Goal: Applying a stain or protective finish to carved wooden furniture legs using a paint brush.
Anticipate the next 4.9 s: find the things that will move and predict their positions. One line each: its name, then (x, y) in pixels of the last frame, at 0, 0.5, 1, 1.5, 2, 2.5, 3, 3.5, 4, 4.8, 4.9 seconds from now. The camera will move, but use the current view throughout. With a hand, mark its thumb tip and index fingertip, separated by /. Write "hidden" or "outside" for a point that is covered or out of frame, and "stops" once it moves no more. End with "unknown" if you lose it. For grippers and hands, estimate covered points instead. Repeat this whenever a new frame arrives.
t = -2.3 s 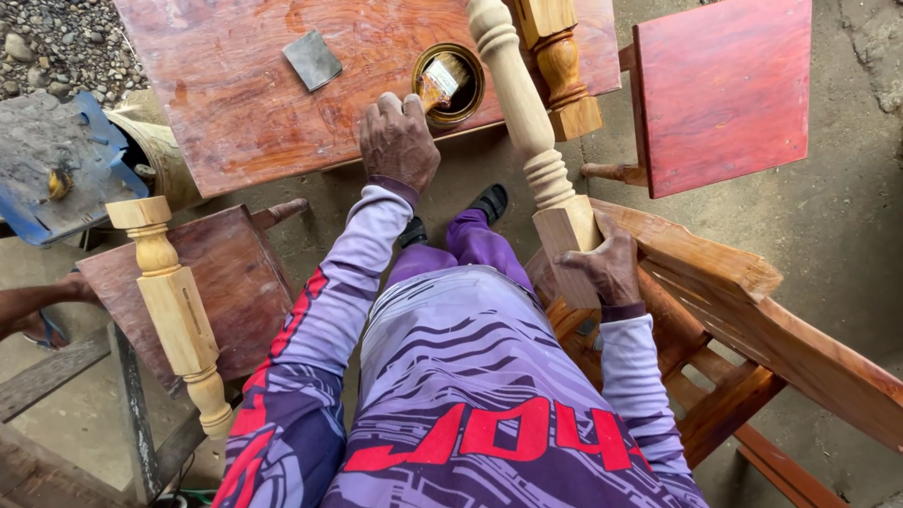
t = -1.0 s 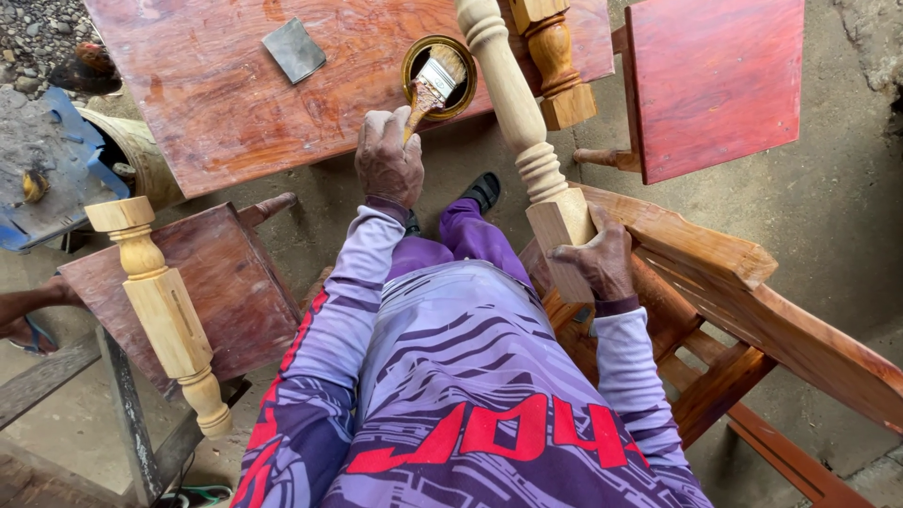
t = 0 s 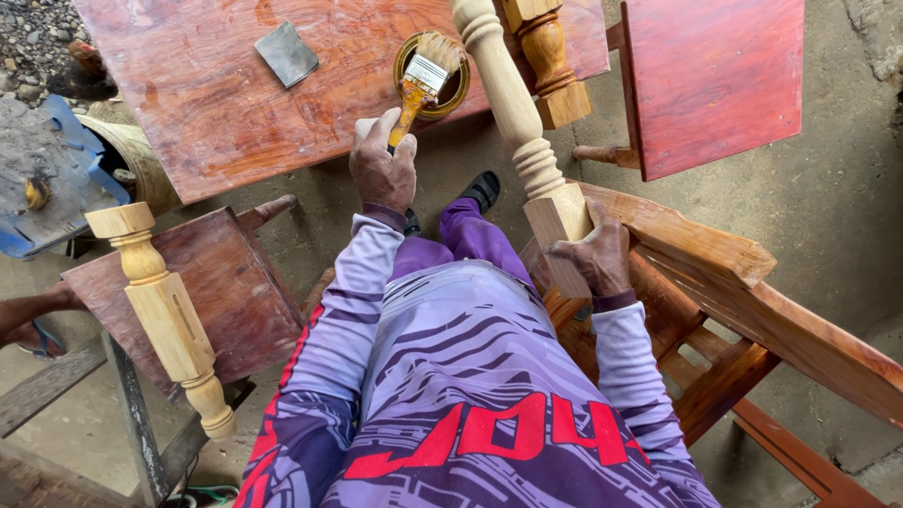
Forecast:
yellow-handled paint brush: (416, 90) (420, 96) (416, 98) (409, 98) (425, 178) (433, 143) (473, 207) (470, 165) (441, 118) (477, 191) (461, 188)
pale turned wooden furniture leg: (525, 134) (536, 128) (518, 139) (523, 138) (539, 144) (509, 152) (525, 146) (557, 166) (542, 171) (514, 165) (517, 157)
left hand: (408, 139)/(395, 112) (396, 118)/(398, 116) (385, 113)/(402, 120) (372, 122)/(392, 116) (387, 196)/(390, 180) (399, 149)/(388, 142) (445, 208)/(426, 204) (440, 175)/(414, 170) (422, 155)/(396, 153) (455, 218)/(424, 219) (443, 216)/(415, 218)
right hand: (549, 248)/(580, 203) (553, 246)/(584, 195) (542, 252)/(572, 203) (545, 252)/(578, 202) (554, 271)/(582, 210) (542, 279)/(578, 214) (547, 283)/(580, 220) (595, 303)/(566, 240) (591, 302)/(556, 242) (565, 294)/(541, 230) (566, 291)/(542, 230)

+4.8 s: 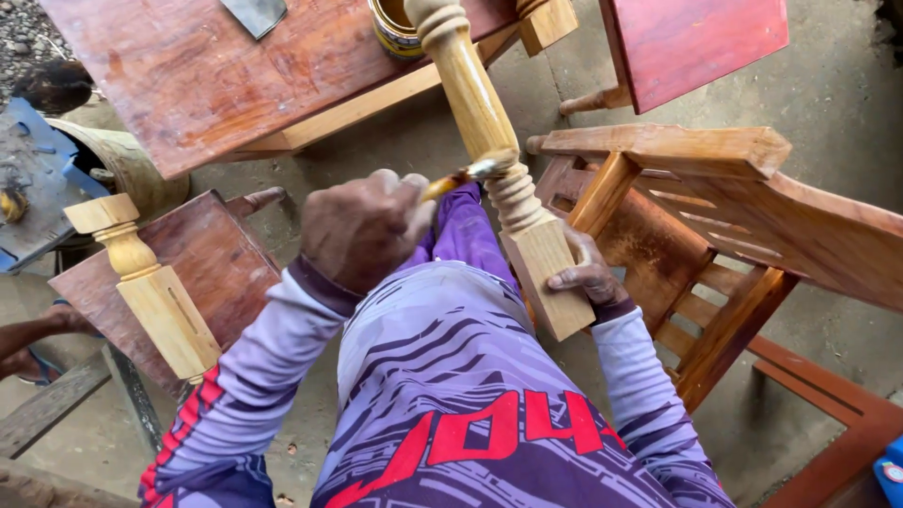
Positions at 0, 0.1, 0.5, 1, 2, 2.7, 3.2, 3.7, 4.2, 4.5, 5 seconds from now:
yellow-handled paint brush: (456, 179) (440, 178) (448, 186) (465, 188) (471, 185) (473, 182) (372, 129) (345, 117) (360, 133) (361, 132) (390, 144)
pale turned wooden furniture leg: (498, 158) (501, 150) (516, 143) (514, 148) (501, 164) (503, 174) (513, 193) (513, 192) (518, 195) (520, 202) (517, 212)
left hand: (436, 208)/(405, 209) (424, 207)/(397, 210) (433, 210)/(404, 210) (451, 217)/(427, 215) (452, 202)/(428, 217) (450, 188)/(419, 194) (379, 138)/(340, 143) (338, 132)/(308, 144) (349, 153)/(315, 166) (352, 162)/(323, 160) (374, 177)/(350, 172)
right hand: (555, 282)/(529, 221) (556, 279)/(531, 221) (575, 274)/(534, 225) (544, 279)/(549, 204) (537, 251)/(575, 201) (537, 268)/(581, 210) (568, 258)/(592, 214) (570, 256)/(591, 210) (566, 266)/(597, 213) (558, 290)/(587, 227) (554, 310)/(577, 243)

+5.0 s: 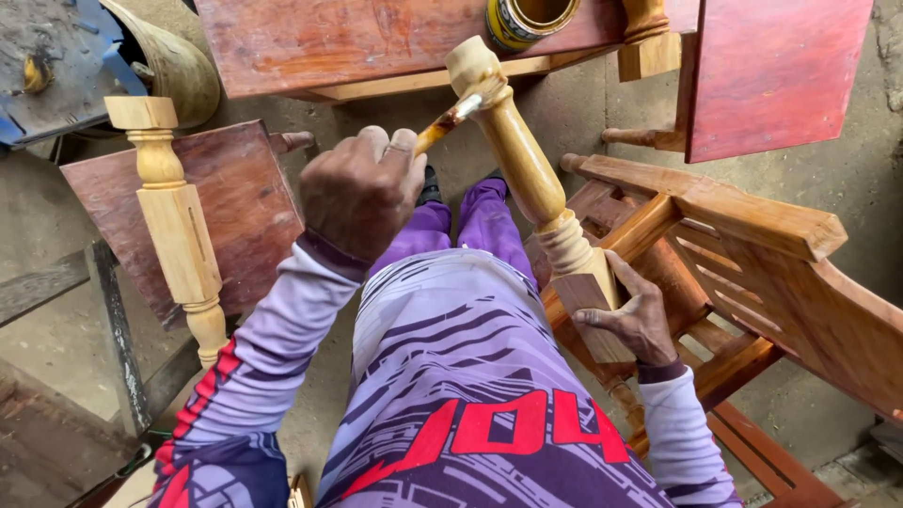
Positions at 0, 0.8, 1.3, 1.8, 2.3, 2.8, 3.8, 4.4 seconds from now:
yellow-handled paint brush: (442, 124) (449, 121) (448, 125) (437, 124) (440, 141) (433, 154) (419, 162) (421, 170)
pale turned wooden furniture leg: (549, 212) (564, 216) (559, 213) (557, 211) (563, 232) (578, 249) (585, 244) (572, 248)
left hand: (420, 157)/(396, 148) (425, 159)/(406, 143) (425, 160)/(402, 152) (419, 152)/(398, 147) (414, 169)/(397, 151) (410, 183)/(396, 162) (396, 194)/(385, 172) (402, 198)/(382, 191)
right hand: (574, 318)/(606, 252) (593, 331)/(585, 272) (588, 327)/(591, 260) (594, 325)/(587, 261) (618, 335)/(589, 295) (633, 345)/(594, 301) (640, 317)/(595, 298) (650, 326)/(597, 318)

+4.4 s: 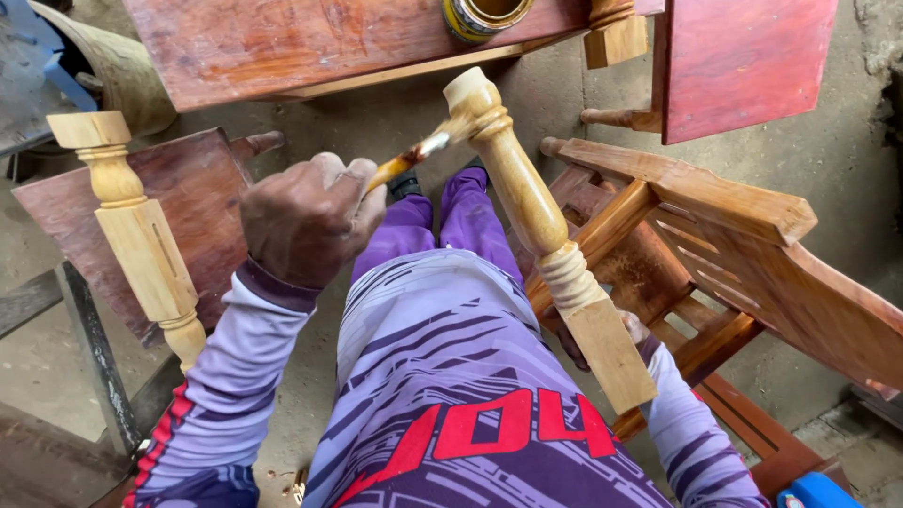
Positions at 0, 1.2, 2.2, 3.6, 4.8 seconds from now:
yellow-handled paint brush: (405, 159) (410, 146) (487, 182) (526, 135) (399, 254)
pale turned wooden furniture leg: (550, 240) (550, 236) (539, 201) (565, 161) (420, 172)
left hand: (384, 188)/(363, 181) (386, 172)/(364, 157) (474, 173)/(441, 179) (507, 141)/(482, 129) (452, 274)/(432, 257)
right hand: (623, 318)/(572, 309) (611, 324)/(567, 291) (616, 272)/(623, 230) (647, 204)/(643, 169) (487, 276)/(488, 217)

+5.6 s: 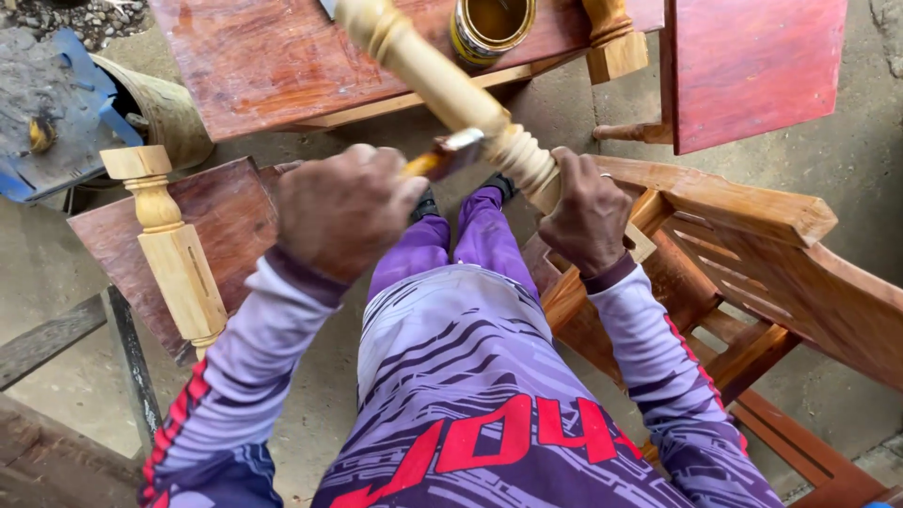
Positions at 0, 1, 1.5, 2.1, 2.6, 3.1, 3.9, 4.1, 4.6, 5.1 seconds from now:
yellow-handled paint brush: (432, 161) (479, 180) (465, 170) (395, 103) (409, 113) (409, 111) (414, 138) (413, 152) (439, 148) (421, 141)
pale turned wooden furniture leg: (501, 138) (518, 171) (520, 175) (517, 185) (524, 186) (527, 192) (530, 208) (534, 213) (541, 184) (541, 191)
left hand: (421, 178)/(383, 175) (463, 176)/(441, 191) (441, 146)/(420, 161) (383, 126)/(374, 136) (398, 133)/(375, 137) (395, 142)/(371, 145) (404, 164)/(380, 163) (397, 161)/(378, 163) (423, 170)/(397, 171) (414, 156)/(391, 161)
right hand: (536, 198)/(555, 152) (555, 233)/(569, 192) (549, 237)/(572, 196) (546, 261)/(566, 204) (548, 268)/(569, 212) (552, 277)/(566, 224) (564, 294)/(564, 240) (569, 291)/(576, 237) (575, 255)/(593, 206) (573, 265)/(592, 209)

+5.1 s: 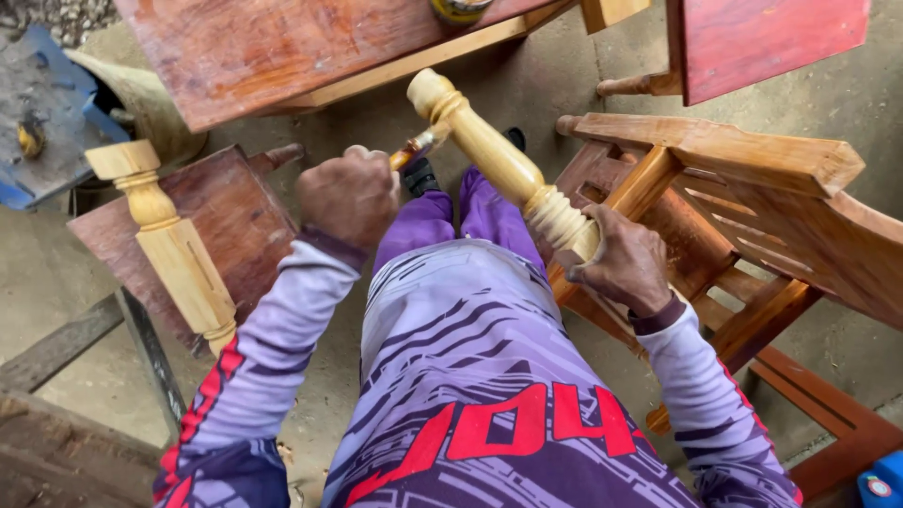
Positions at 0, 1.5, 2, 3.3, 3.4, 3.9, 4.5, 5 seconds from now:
yellow-handled paint brush: (406, 151) (457, 159) (447, 176) outside outside outside outside (378, 10)
pale turned wooden furniture leg: (533, 195) (527, 200) (522, 202) (553, 209) (567, 207) (600, 196) (602, 191) (606, 183)
left hand: (400, 167)/(377, 173) (435, 148)/(418, 130) (412, 150)/(400, 137) outside outside outside outside (347, 43)/(345, 32)
right hand: (567, 270)/(585, 211) (583, 226)/(581, 202) (584, 227)/(577, 199) (612, 260)/(604, 213) (624, 266)/(618, 219) (633, 276)/(655, 219) (621, 272)/(656, 215) (625, 267)/(666, 207)

